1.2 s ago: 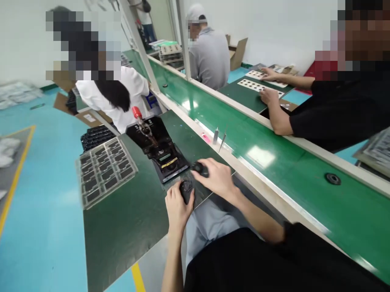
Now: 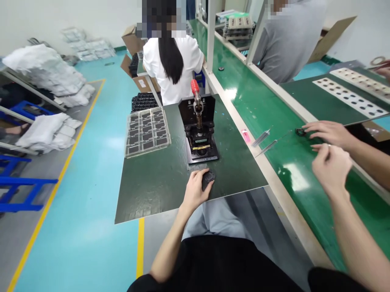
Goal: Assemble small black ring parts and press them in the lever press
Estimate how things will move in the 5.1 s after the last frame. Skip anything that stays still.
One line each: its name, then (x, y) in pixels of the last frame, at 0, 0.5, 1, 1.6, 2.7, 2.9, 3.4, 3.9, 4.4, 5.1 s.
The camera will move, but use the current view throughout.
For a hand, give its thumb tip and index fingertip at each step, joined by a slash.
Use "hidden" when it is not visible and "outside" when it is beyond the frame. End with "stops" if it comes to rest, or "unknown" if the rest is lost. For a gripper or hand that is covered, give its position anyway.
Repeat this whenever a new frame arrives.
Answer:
thin metal pick tool: (317, 148) (229, 166) (206, 145) (202, 148) (215, 175) (215, 175) (213, 176) (233, 164) (232, 166) (216, 172)
right hand: (322, 149)/(310, 147) (236, 162)/(230, 166) (208, 142)/(206, 148) (204, 146)/(204, 150) (215, 175)/(216, 180) (215, 175)/(216, 179) (215, 177)/(214, 183) (223, 169)/(223, 172) (227, 173)/(229, 162) (219, 167)/(216, 170)

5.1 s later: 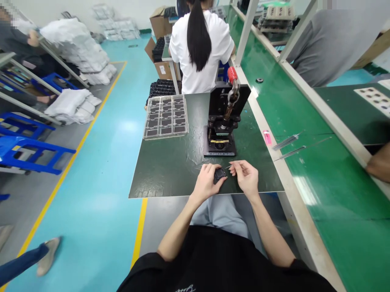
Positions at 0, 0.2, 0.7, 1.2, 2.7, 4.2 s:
small black ring part: (219, 174) (220, 174) (221, 174) (220, 173) (213, 145) (216, 144)
thin metal pick tool: (229, 167) (228, 168) (228, 169) (228, 169) (257, 173) (256, 171)
left hand: (226, 178)/(222, 169) (226, 177)/(222, 169) (225, 177)/(222, 169) (225, 177)/(222, 169) (221, 146)/(210, 141) (219, 147)/(214, 134)
right hand: (234, 162)/(230, 165) (232, 163)/(228, 166) (231, 163)/(227, 166) (230, 164)/(227, 167) (259, 172)/(253, 170) (257, 171)/(251, 169)

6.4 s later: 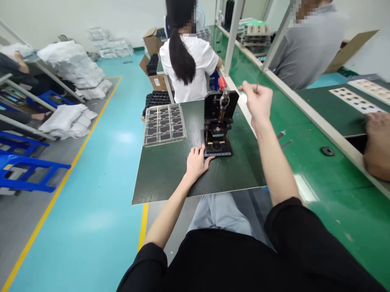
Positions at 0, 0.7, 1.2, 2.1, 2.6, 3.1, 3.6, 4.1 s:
small black ring part: (218, 146) (211, 144) (230, 159) (297, 128) (303, 131) (317, 139) stops
small black ring part: (271, 114) (271, 114) (271, 114) (271, 114) (298, 124) (253, 177) (213, 168) (212, 172)
thin metal pick tool: (257, 87) hidden hidden hidden hidden (256, 190) (223, 143) (214, 144)
left hand: (212, 157)/(204, 145) (206, 155)/(199, 144) (205, 155)/(199, 143) (203, 158)/(199, 145) (202, 160)/(200, 149) (243, 181)/(244, 177) (212, 168)/(215, 164) (216, 177)/(219, 164)
right hand: (237, 85)/(236, 101) (205, 142)/(218, 143) (223, 161)/(230, 159) (286, 126)/(295, 125) (288, 123)/(281, 129) (255, 181)/(244, 179) (233, 144)/(224, 147) (216, 141)/(213, 145)

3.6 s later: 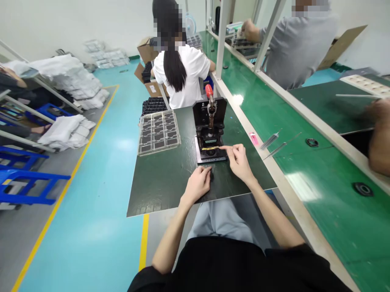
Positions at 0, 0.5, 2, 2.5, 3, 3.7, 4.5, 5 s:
thin metal pick tool: (218, 148) (210, 149) hidden (238, 164) (220, 171) stops
left hand: (209, 173)/(212, 169) (214, 183)/(216, 170) (217, 182)/(212, 171) stops
right hand: (228, 149)/(220, 152) (212, 146)/(209, 150) (214, 169)/(215, 175) (240, 157)/(233, 151) (223, 167)/(216, 164) (221, 169)/(214, 166) (217, 170)/(217, 172) (216, 171)/(218, 177)

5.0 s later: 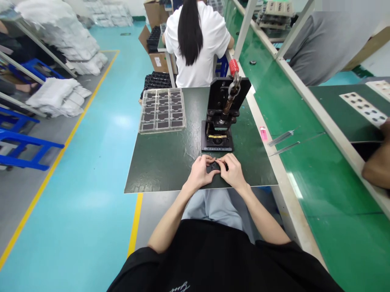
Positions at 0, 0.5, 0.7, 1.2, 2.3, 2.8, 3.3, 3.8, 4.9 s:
small black ring part: (214, 167) (214, 165) (213, 142) (214, 139) (217, 139) (217, 139) (217, 139) (214, 139) hidden
thin metal pick tool: (219, 161) (249, 161) (247, 158) (246, 160) hidden hidden hidden hidden (277, 179)
red-handled press lever: (234, 67) (234, 67) (234, 67) (234, 67) (235, 67) (233, 116) (234, 66) (231, 64) (231, 64)
left hand: (217, 171)/(213, 162) (220, 168)/(213, 156) (220, 147)/(211, 137) (220, 144)/(211, 134) (221, 147)/(204, 129) (222, 147)/(204, 129) (221, 147)/(204, 130) (212, 146)/(200, 132) (209, 144)/(197, 131)
right hand: (218, 160)/(219, 167) (251, 158)/(246, 159) (247, 158)/(242, 160) (246, 159)/(241, 161) (234, 37)/(240, 64) (225, 121)/(224, 119) (242, 41)/(242, 67) (206, 138)/(216, 141) (278, 178)/(270, 176)

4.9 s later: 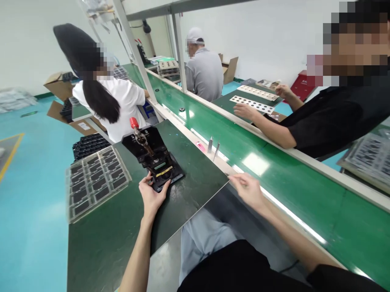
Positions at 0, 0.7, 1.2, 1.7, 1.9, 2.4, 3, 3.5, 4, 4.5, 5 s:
small black ring part: hidden (229, 126) (232, 130) (236, 137) (240, 141) stops
thin metal pick tool: (232, 178) hidden hidden hidden (229, 140) (238, 161) (232, 164) (232, 166) (233, 161) stops
right hand: (231, 177)/(227, 178) (222, 135)/(222, 137) (215, 129)/(217, 130) (223, 125)/(218, 132) (231, 136)/(226, 142) (234, 156)/(232, 153) (223, 162)/(226, 167) (223, 165)/(226, 168) (227, 161)/(229, 165) stops

